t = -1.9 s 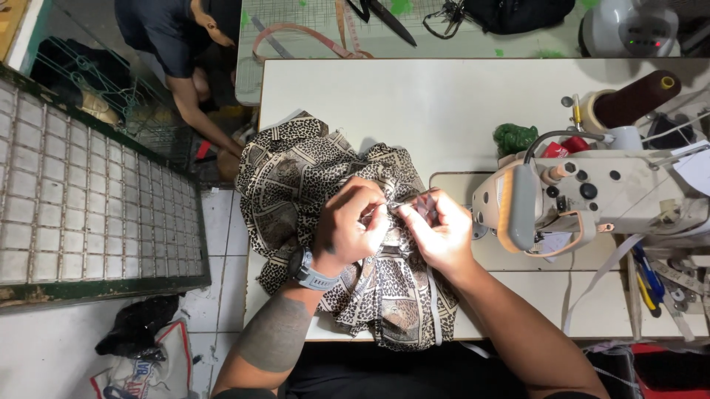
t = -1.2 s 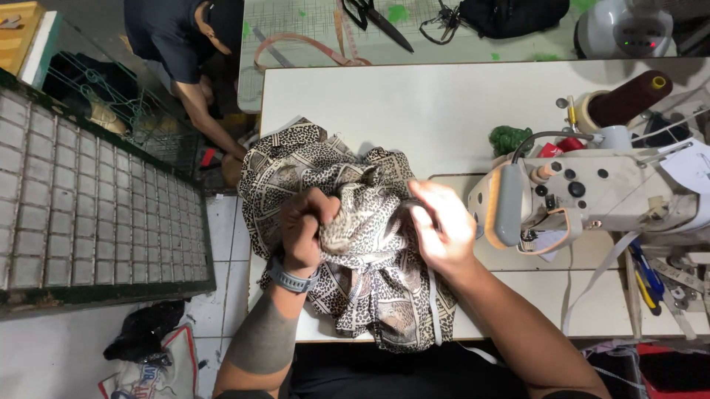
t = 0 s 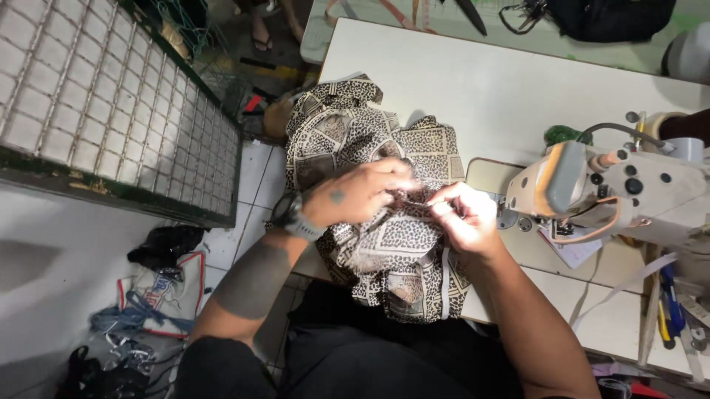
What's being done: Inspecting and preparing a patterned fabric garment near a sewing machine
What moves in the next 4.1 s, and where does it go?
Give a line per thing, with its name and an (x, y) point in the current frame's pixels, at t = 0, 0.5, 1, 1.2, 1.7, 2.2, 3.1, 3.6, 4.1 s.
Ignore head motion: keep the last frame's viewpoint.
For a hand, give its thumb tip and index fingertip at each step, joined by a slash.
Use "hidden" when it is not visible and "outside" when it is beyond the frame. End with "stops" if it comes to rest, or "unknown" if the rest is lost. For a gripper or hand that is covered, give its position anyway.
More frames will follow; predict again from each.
left hand: (395, 192)/(415, 192) (425, 146)/(448, 124) (375, 158)/(384, 153) (381, 145)/(392, 126) (424, 170)/(434, 164) (421, 179)/(434, 173) (430, 187)/(433, 193) (410, 160)/(415, 159) (414, 174)/(415, 161)
right hand: (431, 205)/(430, 203) (450, 178)/(451, 174) (448, 178)/(444, 191) (444, 178)/(439, 180) (444, 179)/(438, 175) (443, 181)/(437, 178) (438, 182)/(438, 186) (452, 172)/(451, 173) (445, 177)/(447, 177)

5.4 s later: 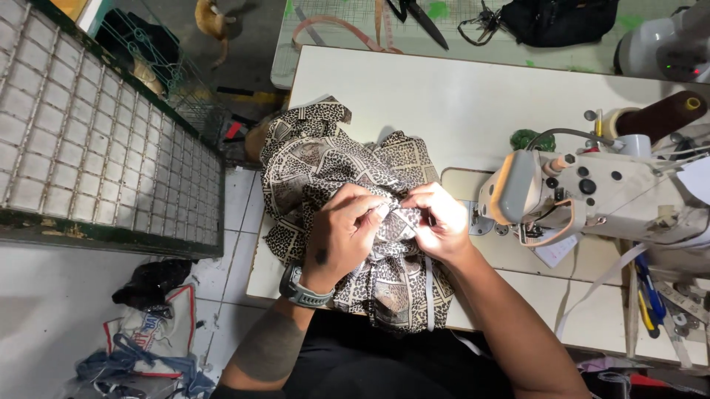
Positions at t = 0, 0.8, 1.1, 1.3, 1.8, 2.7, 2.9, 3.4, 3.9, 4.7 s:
left hand: (376, 207)/(385, 201) (375, 207)/(381, 211) (376, 196)/(380, 195) (383, 196)/(384, 195) (389, 198)/(390, 197) (393, 202)/(393, 200) (393, 202)/(392, 201) (393, 203)/(393, 201) (380, 206)/(384, 211) (429, 178)/(432, 176)
right hand: (406, 208)/(402, 207) (409, 210)/(403, 205) (416, 211)/(407, 204) (422, 211)/(417, 193) (401, 211)/(404, 196) (405, 209)/(404, 195) (406, 210)/(403, 195) (408, 209)/(405, 195) (403, 210)/(407, 201) (434, 181)/(438, 183)

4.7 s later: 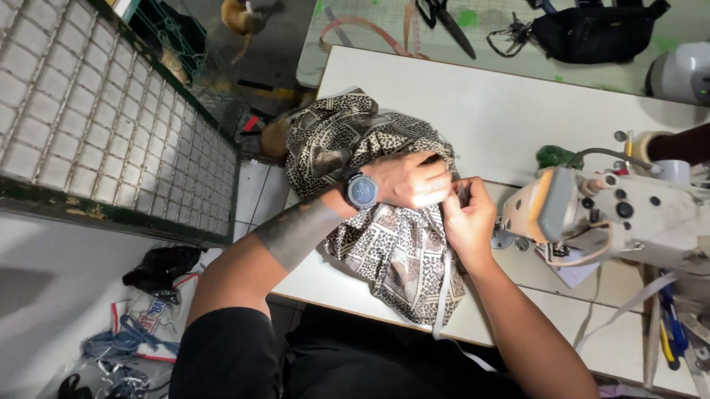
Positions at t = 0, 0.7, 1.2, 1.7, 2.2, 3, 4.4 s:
black and cream patterned garment: (375, 202) (375, 191) (376, 187) stops
small metal thread snips: hidden hidden hidden (434, 197) (438, 195) (455, 203) (436, 195)
left hand: (446, 186)/(450, 184) (422, 181)/(423, 183) (418, 178)/(420, 184) (423, 180)/(424, 182) stops
right hand: (450, 189)/(454, 191) (433, 194)/(437, 189) (448, 198)/(457, 185) (429, 200)/(433, 190) stops

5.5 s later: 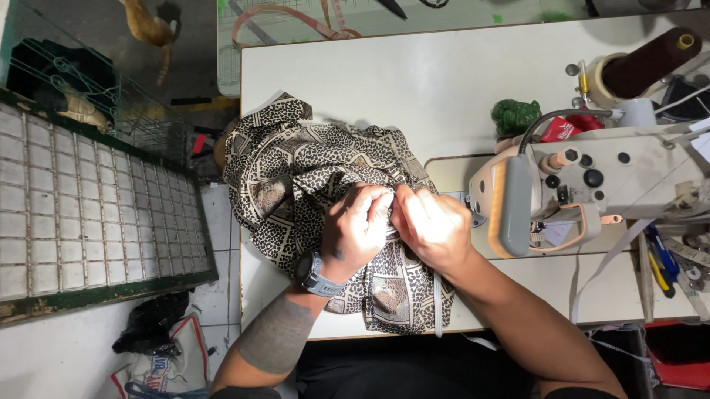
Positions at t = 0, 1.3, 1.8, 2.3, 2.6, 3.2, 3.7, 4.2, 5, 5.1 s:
small metal thread snips: hidden (427, 197) (432, 206) (423, 201) (422, 201) (427, 201) (401, 204) (401, 202) (415, 201) (417, 201)
left hand: (385, 196)/(386, 193) (381, 198)/(385, 201) (354, 183)/(362, 185) (381, 200)/(375, 200) (400, 210)/(387, 196) (383, 198)/(390, 201) (372, 189)/(383, 190) (376, 190)/(383, 195) (384, 198)/(388, 198) (383, 197)/(386, 198)
right hand: (394, 201)/(397, 191) (401, 193)/(404, 192) (412, 202)/(416, 203) (395, 196)/(400, 196) (389, 200)/(398, 196) (397, 200)/(400, 197) (396, 206)/(396, 196) stops

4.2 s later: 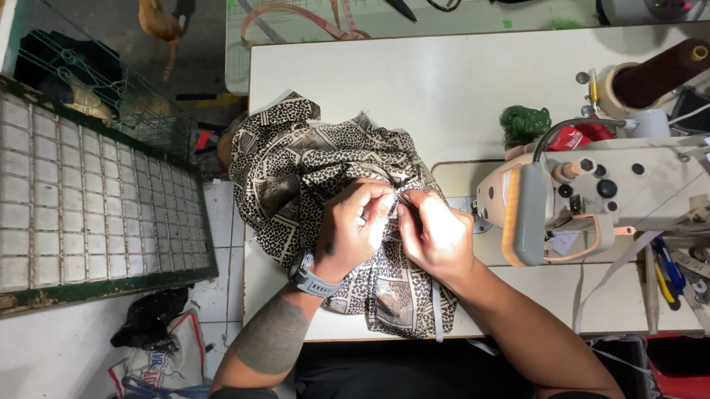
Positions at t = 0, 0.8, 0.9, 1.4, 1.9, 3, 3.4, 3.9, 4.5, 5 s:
small metal thread snips: (409, 205) (423, 205) (425, 205) (433, 205) (429, 205) (411, 206) (414, 204) (419, 203) (429, 203) (427, 204)
right hand: (404, 205)/(403, 195) (405, 207)/(403, 199) (405, 207)/(404, 197) (405, 201)/(410, 199) (408, 200)/(408, 201) (406, 206)/(407, 196) (405, 208)/(407, 196) (409, 202)/(414, 190) (411, 196)/(411, 198) (414, 195)/(413, 202)

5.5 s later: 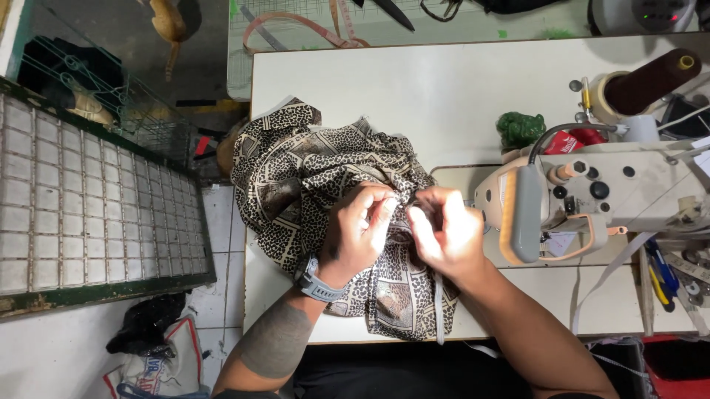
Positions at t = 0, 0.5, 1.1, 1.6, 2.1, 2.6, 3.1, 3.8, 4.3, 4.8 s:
small metal thread snips: (425, 207) (407, 205) (407, 206) (414, 204) (421, 202) (429, 200) (429, 205) (408, 206) (410, 206) (422, 212)
right hand: (413, 207)/(420, 196) (406, 209)/(404, 199) (407, 209)/(405, 200) (404, 210)/(406, 201) (402, 209)/(400, 190) (407, 199)/(412, 205) (407, 199)/(407, 203) (404, 211)/(405, 199) (407, 210)/(409, 200) (407, 209)/(406, 188)

